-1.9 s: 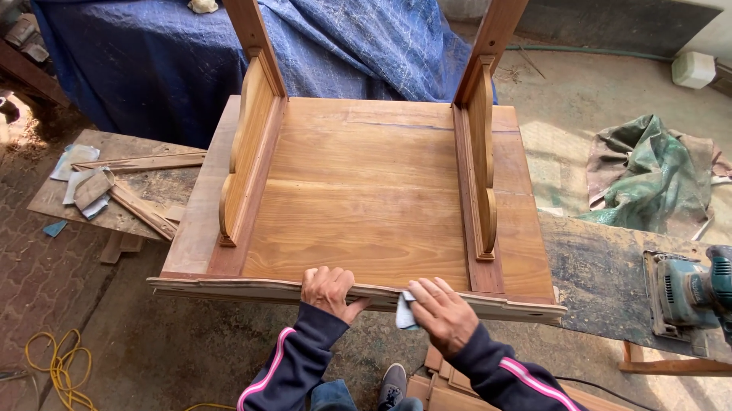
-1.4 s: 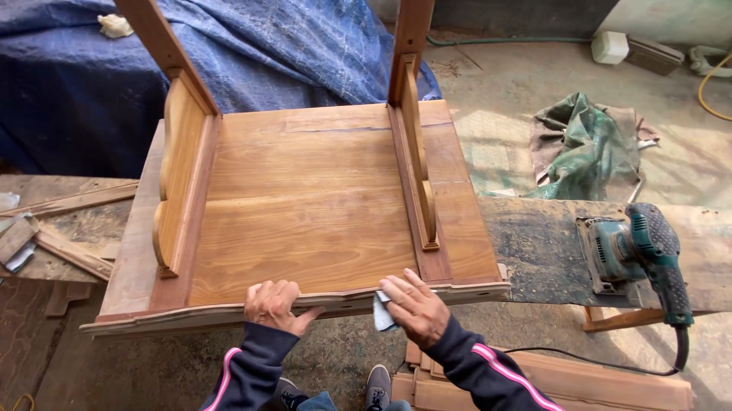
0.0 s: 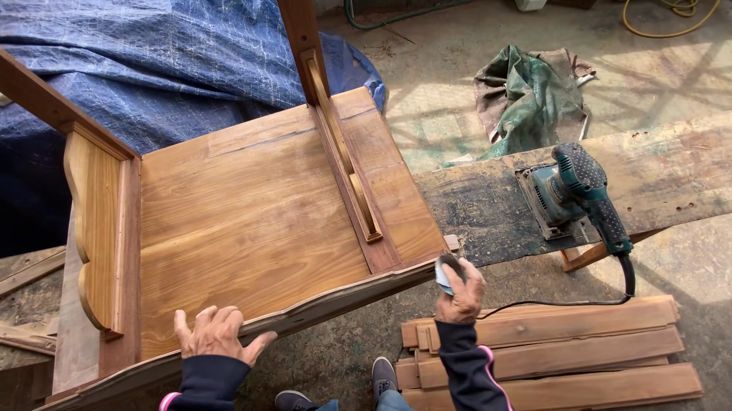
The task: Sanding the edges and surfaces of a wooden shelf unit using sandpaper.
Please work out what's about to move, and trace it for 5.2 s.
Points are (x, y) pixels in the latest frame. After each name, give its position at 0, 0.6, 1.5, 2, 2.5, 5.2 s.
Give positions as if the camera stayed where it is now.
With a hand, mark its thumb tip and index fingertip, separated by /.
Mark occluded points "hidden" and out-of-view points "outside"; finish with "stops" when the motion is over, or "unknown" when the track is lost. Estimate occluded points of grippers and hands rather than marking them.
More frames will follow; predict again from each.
wooden shelf unit: (246, 228) (261, 225) (279, 197) (273, 194) (267, 191) hidden
folded sandpaper sheet: (446, 274) (442, 270) (446, 269) (415, 279) (394, 288) (303, 310)
left hand: (272, 334)/(239, 319) (317, 330)/(312, 294) (300, 315)/(313, 287) unknown
right hand: (446, 279)/(448, 263) (431, 276)/(444, 261) (437, 271)/(431, 276) (409, 279)/(401, 281) (388, 289)/(390, 287) (311, 306)/(321, 297)

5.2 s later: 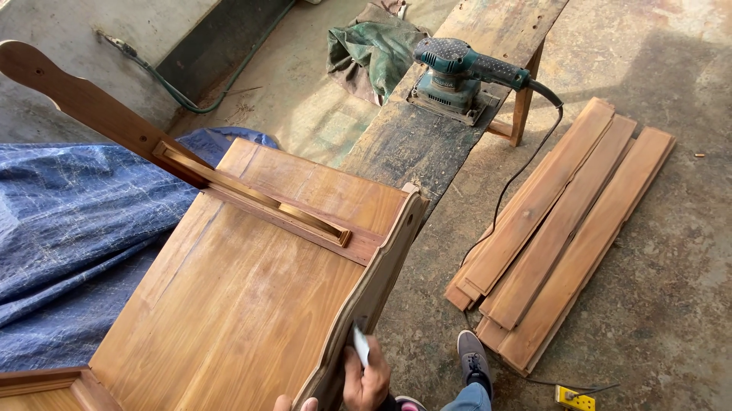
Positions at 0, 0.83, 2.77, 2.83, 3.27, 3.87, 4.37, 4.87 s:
wooden shelf unit: hidden (237, 301) hidden hidden hidden (237, 297) (229, 310) (232, 337)
folded sandpaper sheet: (360, 345) (392, 276) (416, 237) (397, 278) (405, 247) (364, 335) (368, 341) (369, 345)
right hand: (364, 335)/(366, 320) (380, 295)/(377, 292) (409, 243)/(408, 239) (392, 283)/(390, 275) (400, 253)/(401, 244) (361, 334)/(363, 321) (354, 343)/(362, 320) (359, 351)/(370, 327)

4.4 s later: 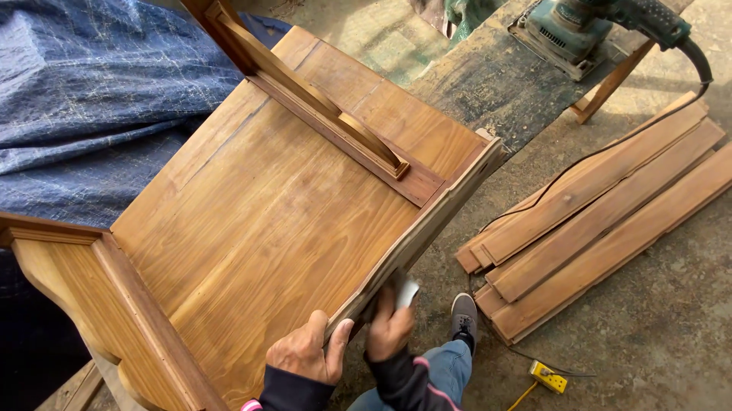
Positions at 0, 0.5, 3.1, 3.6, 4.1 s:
wooden shelf unit: (265, 223) (265, 251) hidden hidden (264, 230)
folded sandpaper sheet: (404, 292) (400, 296) (434, 245) (446, 222) (440, 247)
right hand: (390, 291)/(400, 270) (389, 300)/(404, 278) (422, 256)/(425, 245) (429, 232)/(431, 221) (418, 258)/(425, 247)

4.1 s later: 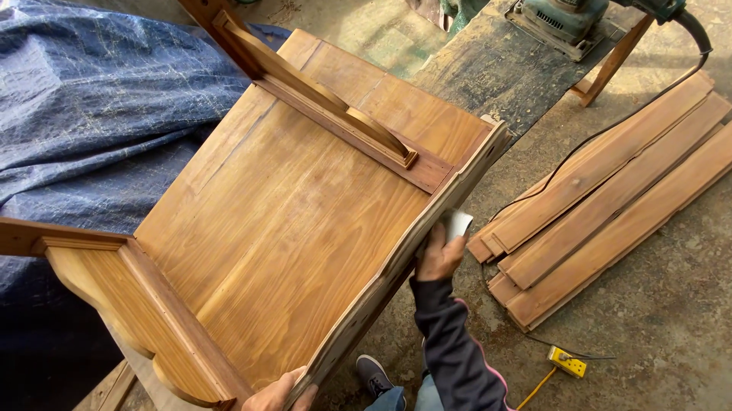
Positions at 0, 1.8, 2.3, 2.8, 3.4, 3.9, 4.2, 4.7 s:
wooden shelf unit: (280, 223) hidden (275, 207) (264, 248) (253, 264) (246, 279) (237, 284) (243, 273)
folded sandpaper sheet: (456, 225) (464, 218) (473, 190) (405, 288) (350, 353) (347, 367) (361, 340) (331, 365)
right hand: (435, 238)/(441, 227) (449, 222)/(457, 218) (455, 191)/(461, 196) (393, 293)/(399, 280) (334, 367)/(339, 354) (331, 382)/(343, 359) (346, 355)/(348, 339) (326, 372)/(330, 363)

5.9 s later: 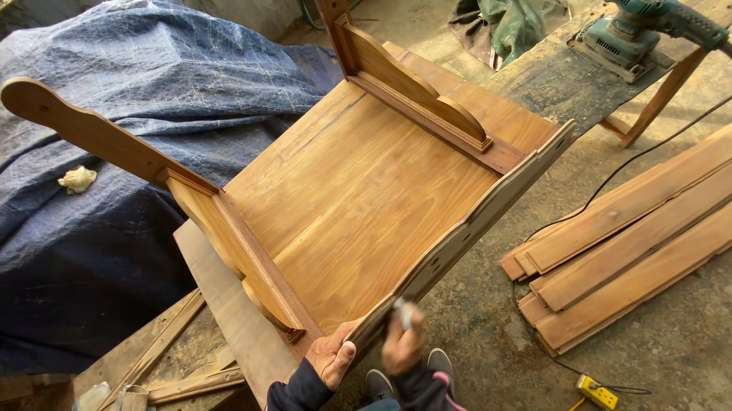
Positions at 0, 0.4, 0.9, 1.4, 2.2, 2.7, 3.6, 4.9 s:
wooden shelf unit: (360, 196) (357, 198) (349, 202) (340, 200) (335, 198) (340, 199) (335, 204) (348, 197)
folded sandpaper sheet: (404, 314) (425, 296) (423, 292) (383, 325) (363, 344) (398, 303) (364, 344) (406, 312)
left hand: (351, 341)/(362, 317) (349, 342)/(360, 319) (344, 345)/(357, 318) (343, 347)/(358, 317) (334, 347)/(355, 318) (336, 343)/(354, 316) (336, 344)/(352, 315) (346, 323)/(349, 326)
right hand: (406, 307)/(409, 299) (412, 295)/(414, 287) (405, 297)/(410, 286) (387, 316)/(391, 306) (360, 339)/(366, 332) (394, 307)/(396, 303) (369, 335)/(373, 323) (409, 304)/(419, 302)

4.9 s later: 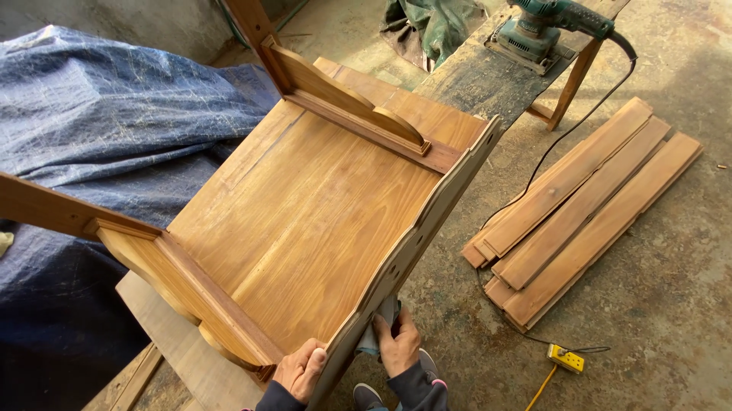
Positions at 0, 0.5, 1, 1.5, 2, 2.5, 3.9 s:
folded sandpaper sheet: (380, 325) (396, 295) (411, 281) (453, 254) (433, 261) (429, 270) (407, 284)
left hand: (321, 349)/(325, 350) (340, 349)/(327, 363) (341, 355)/(327, 368) (342, 348)/(325, 365) (342, 347)/(323, 365) (346, 347)/(328, 360) (342, 351)/(332, 348)
right hand: (382, 317)/(391, 313) (407, 276)/(413, 264) (421, 261)/(421, 253) (465, 243)/(462, 242) (420, 259)/(429, 271) (421, 267)/(436, 292) (410, 265)/(416, 260)

